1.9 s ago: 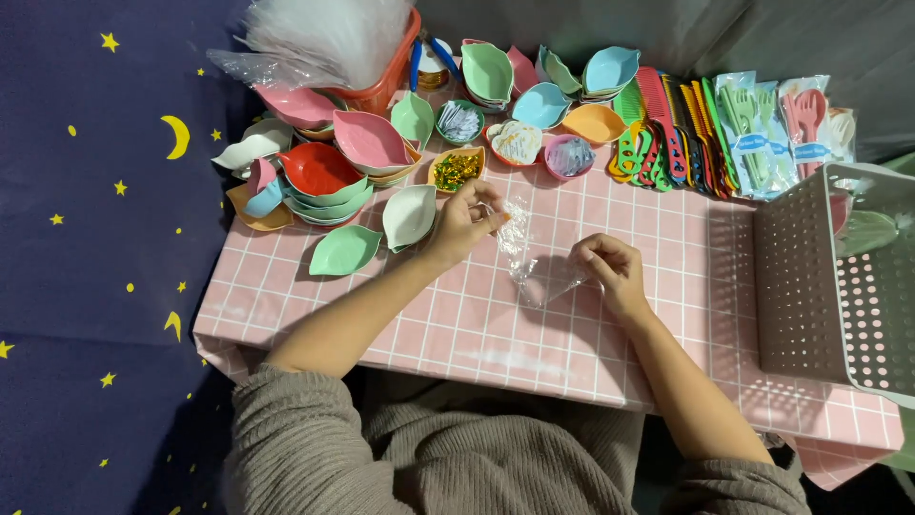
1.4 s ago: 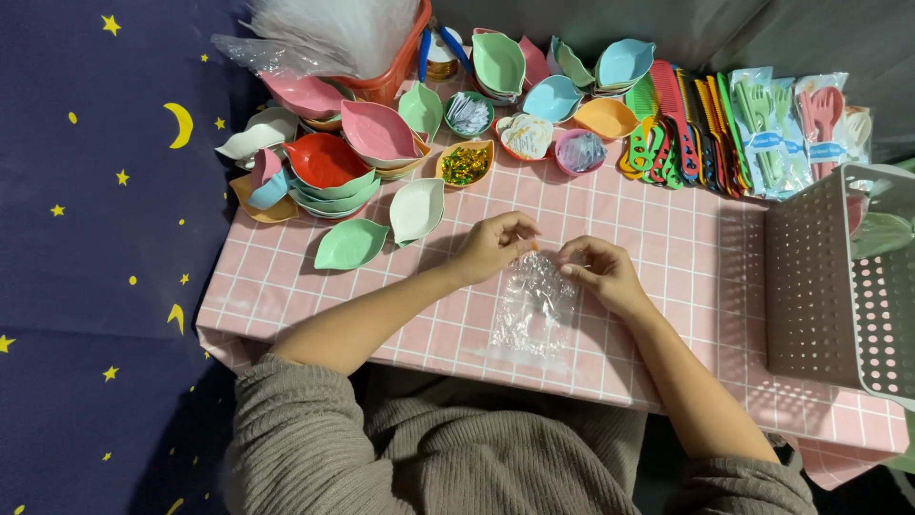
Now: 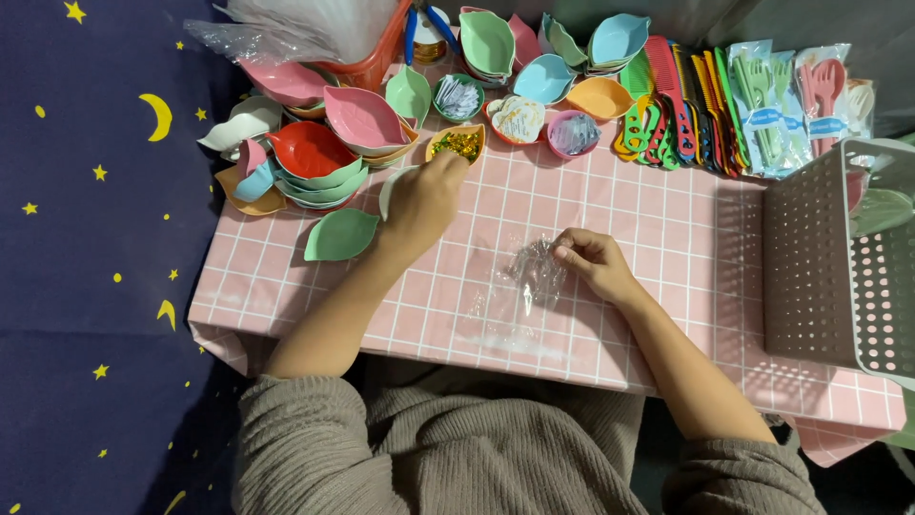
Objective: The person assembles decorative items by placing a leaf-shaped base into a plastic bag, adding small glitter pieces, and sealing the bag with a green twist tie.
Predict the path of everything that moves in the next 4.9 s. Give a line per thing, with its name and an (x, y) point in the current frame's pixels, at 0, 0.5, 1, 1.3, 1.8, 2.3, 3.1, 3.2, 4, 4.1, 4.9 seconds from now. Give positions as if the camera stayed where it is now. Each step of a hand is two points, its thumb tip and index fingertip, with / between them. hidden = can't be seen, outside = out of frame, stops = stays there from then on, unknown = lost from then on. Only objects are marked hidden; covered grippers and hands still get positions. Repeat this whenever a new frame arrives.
clear plastic bag: (519, 292) (516, 291) (516, 289) (513, 290) (510, 291) (507, 292) (511, 284) (511, 284) (525, 291) (529, 290) (540, 281)
white leaf-shaped dish: (396, 192) (454, 188) (507, 184) (514, 178) (507, 165) (544, 192) (552, 203) (551, 201) (549, 215) (549, 216) (566, 211)
left hand: (454, 180)/(459, 177) (434, 168)/(433, 167) (471, 184)/(485, 160) (484, 189)/(492, 161) (482, 161)/(509, 174) (505, 186)/(515, 195) (529, 193)/(534, 183) (527, 192)/(535, 180) (537, 215)/(542, 200) (538, 214)/(542, 202) (544, 241)/(545, 224)
right hand: (554, 251)/(559, 262) (555, 250)/(559, 262) (556, 251)/(560, 262) (547, 257)/(554, 268) (543, 259)/(549, 269) (541, 261)/(549, 273) (543, 263)/(550, 268) (542, 264)/(549, 267) (555, 247)/(563, 248) (558, 244)/(568, 240) (577, 228)/(589, 227)

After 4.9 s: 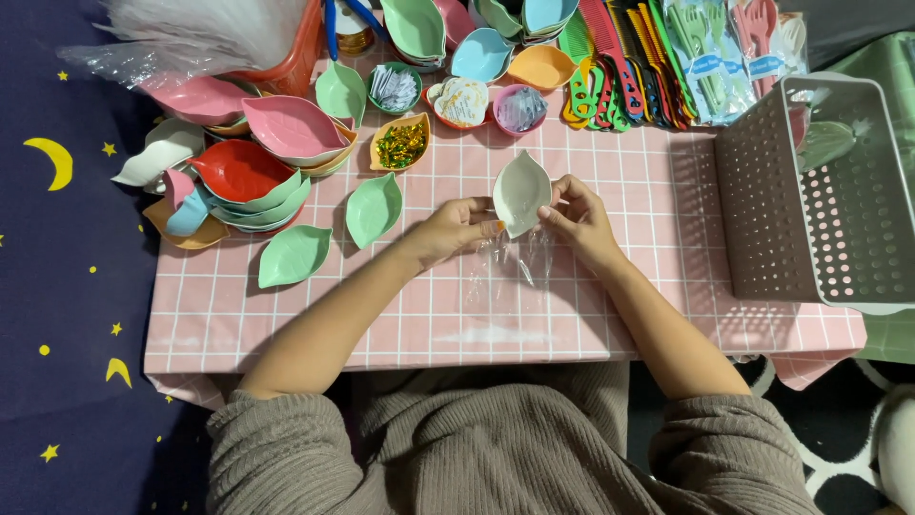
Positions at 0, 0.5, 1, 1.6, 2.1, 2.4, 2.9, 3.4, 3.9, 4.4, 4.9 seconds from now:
clear plastic bag: (508, 267) (504, 265) (495, 270) (473, 286) (446, 275) (443, 271) (435, 262) (436, 257) (433, 254) (438, 254) (444, 254)
white leaf-shaped dish: (522, 193) (515, 189) (526, 207) (506, 234) (469, 216) (468, 212) (457, 198) (456, 192) stops
heart-shaped paper tag: hidden hidden hidden hidden hidden hidden hidden hidden (503, 86) (455, 149) (440, 179)
left hand: (506, 227)/(504, 207) (499, 214)/(502, 201) (510, 226)/(514, 208) (496, 239)/(499, 217) (457, 220)/(456, 201) (453, 215)/(450, 195) (441, 205)/(445, 194) (438, 201)/(441, 187) (435, 198)/(438, 186) (438, 193)/(429, 178) (439, 196)/(433, 177)
right hand: (536, 208)/(548, 205) (536, 210)/(543, 194) (547, 204)/(552, 148) (529, 218)/(519, 180) (533, 171)/(525, 160) (494, 115)/(489, 109) (464, 112)/(466, 75) (476, 105)/(472, 95) (475, 79)/(485, 78) (453, 139)/(443, 130) (429, 159)/(422, 153)

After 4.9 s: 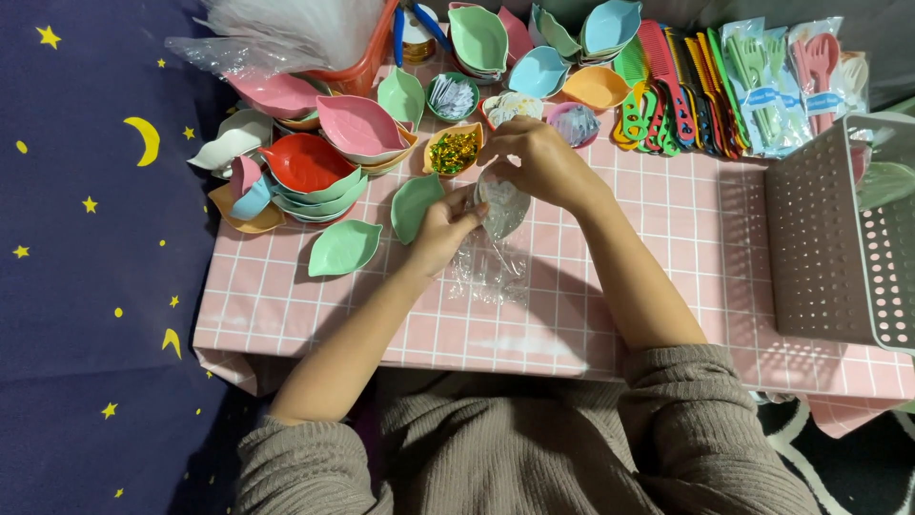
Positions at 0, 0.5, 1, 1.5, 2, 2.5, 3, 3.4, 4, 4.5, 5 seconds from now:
heart-shaped paper tag: (497, 190) (505, 219) stops
right hand: (489, 170)/(484, 164) (481, 134)/(484, 132) (451, 157)/(444, 138) (460, 144)/(461, 152) (463, 147)/(456, 143) (458, 158)/(457, 148) (464, 145)/(463, 138) (461, 151)/(458, 148) (454, 155)/(461, 145) (467, 137)/(474, 133) (578, 204)/(576, 195)

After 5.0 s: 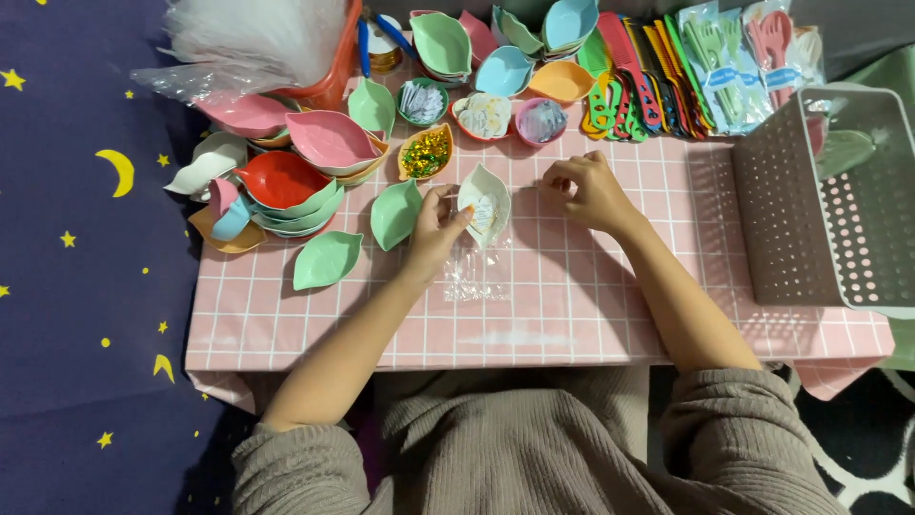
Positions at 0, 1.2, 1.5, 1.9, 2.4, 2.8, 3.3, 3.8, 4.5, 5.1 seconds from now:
clear plastic bag: (479, 259) (522, 270) (520, 261) (520, 256) (513, 258) (518, 256) (527, 253) (520, 246) (524, 251) (530, 259)
white leaf-shaped dish: (483, 205) (543, 231) (535, 234) (530, 238) (520, 251) (524, 258) (529, 257) (521, 247) (525, 255) (531, 266)
heart-shaped paper tag: (480, 213) (540, 238) (532, 240) (527, 242) (517, 256) (520, 261) (526, 262) (521, 251) (526, 258) (531, 267)
left hand: (471, 207)/(458, 187) (537, 217)/(533, 187) (532, 213)/(530, 191) (528, 210)/(522, 188) (526, 213)/(517, 203) (529, 210)/(518, 198) (543, 225)/(542, 216) (529, 208)/(529, 201) (532, 218)/(530, 212) (536, 229)/(535, 220)
right hand: (552, 197)/(549, 188) (561, 221)/(552, 187) (549, 221)/(548, 198) (547, 211)/(547, 196) (545, 209)/(541, 210) (554, 203)/(549, 205) (552, 205)/(558, 203) (576, 192)/(561, 175) (546, 205)/(531, 216) (545, 207)/(533, 217)

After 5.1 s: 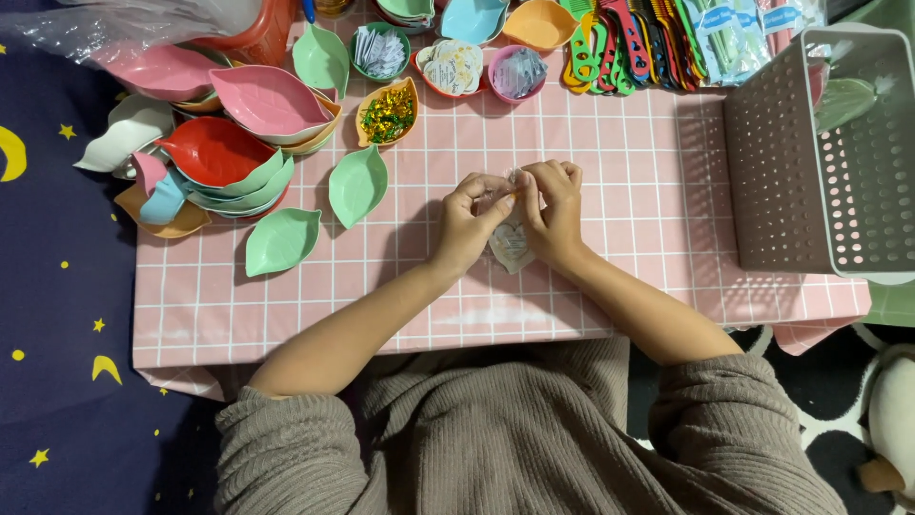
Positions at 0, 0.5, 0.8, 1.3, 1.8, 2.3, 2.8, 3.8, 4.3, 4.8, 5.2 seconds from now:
heart-shaped paper tag: (510, 242) (513, 242) (512, 233) (515, 233) (520, 231) (505, 234) (502, 232) (497, 253) (503, 255) (494, 251) (489, 246)
left hand: (516, 199)/(514, 189) (519, 197)/(515, 185) (508, 187)/(509, 183) (503, 185)/(509, 178) (510, 188)/(509, 185) (502, 188)/(501, 184) (502, 185)/(503, 177) (512, 216)/(527, 190) (517, 205)/(515, 194) (519, 199)/(506, 195) (511, 188)/(513, 182)
right hand: (525, 175)/(512, 186) (521, 177)/(510, 181) (518, 182)/(507, 176) (517, 182)/(509, 185) (528, 176)/(517, 187) (511, 186)/(506, 192) (514, 185)/(499, 184) (496, 223)/(496, 213) (509, 208)/(496, 205) (517, 206)/(514, 199) (521, 201)/(525, 198)

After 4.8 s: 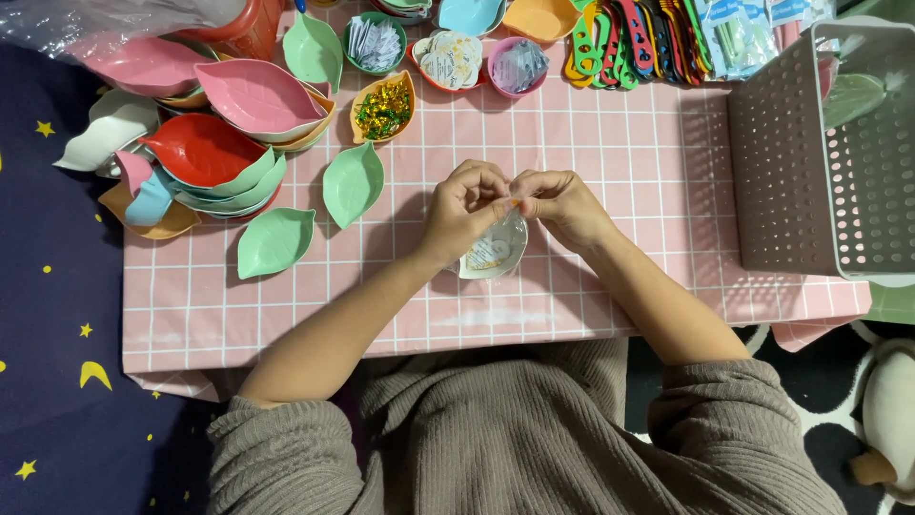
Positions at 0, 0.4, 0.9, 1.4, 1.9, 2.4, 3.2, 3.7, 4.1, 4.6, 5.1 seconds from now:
clear plastic bag: (493, 240) (492, 234) (497, 227) (503, 227) (505, 251) (491, 248) (486, 235) (491, 235) (484, 234) (483, 240) (473, 254)
white leaf-shaped dish: (493, 245) (492, 238) (499, 230) (503, 230) (505, 255) (494, 251) (488, 236) (493, 238) (487, 237) (487, 243) (477, 257)
heart-shaped paper tag: (490, 252) (485, 247) (492, 240) (500, 233) (503, 254) (493, 260) (487, 247) (493, 248) (489, 247) (486, 253) (474, 267)
left hand: (516, 198)/(503, 194) (508, 188)/(510, 182) (517, 198)/(525, 183) (514, 193)/(525, 180) (522, 227)/(523, 211) (519, 205)/(516, 201) (501, 185)/(496, 181) (505, 189)/(498, 185) (501, 181)/(494, 177) (511, 194)/(491, 175) (511, 213)/(493, 183)
right hand: (514, 205)/(510, 197) (518, 200)/(522, 196) (510, 199)/(518, 194) (513, 194)/(536, 169) (513, 228)/(524, 211) (516, 210)/(534, 180) (553, 176)/(547, 172) (510, 195)/(509, 186) (511, 191)/(517, 163) (502, 208)/(506, 185) (502, 229)/(504, 207)

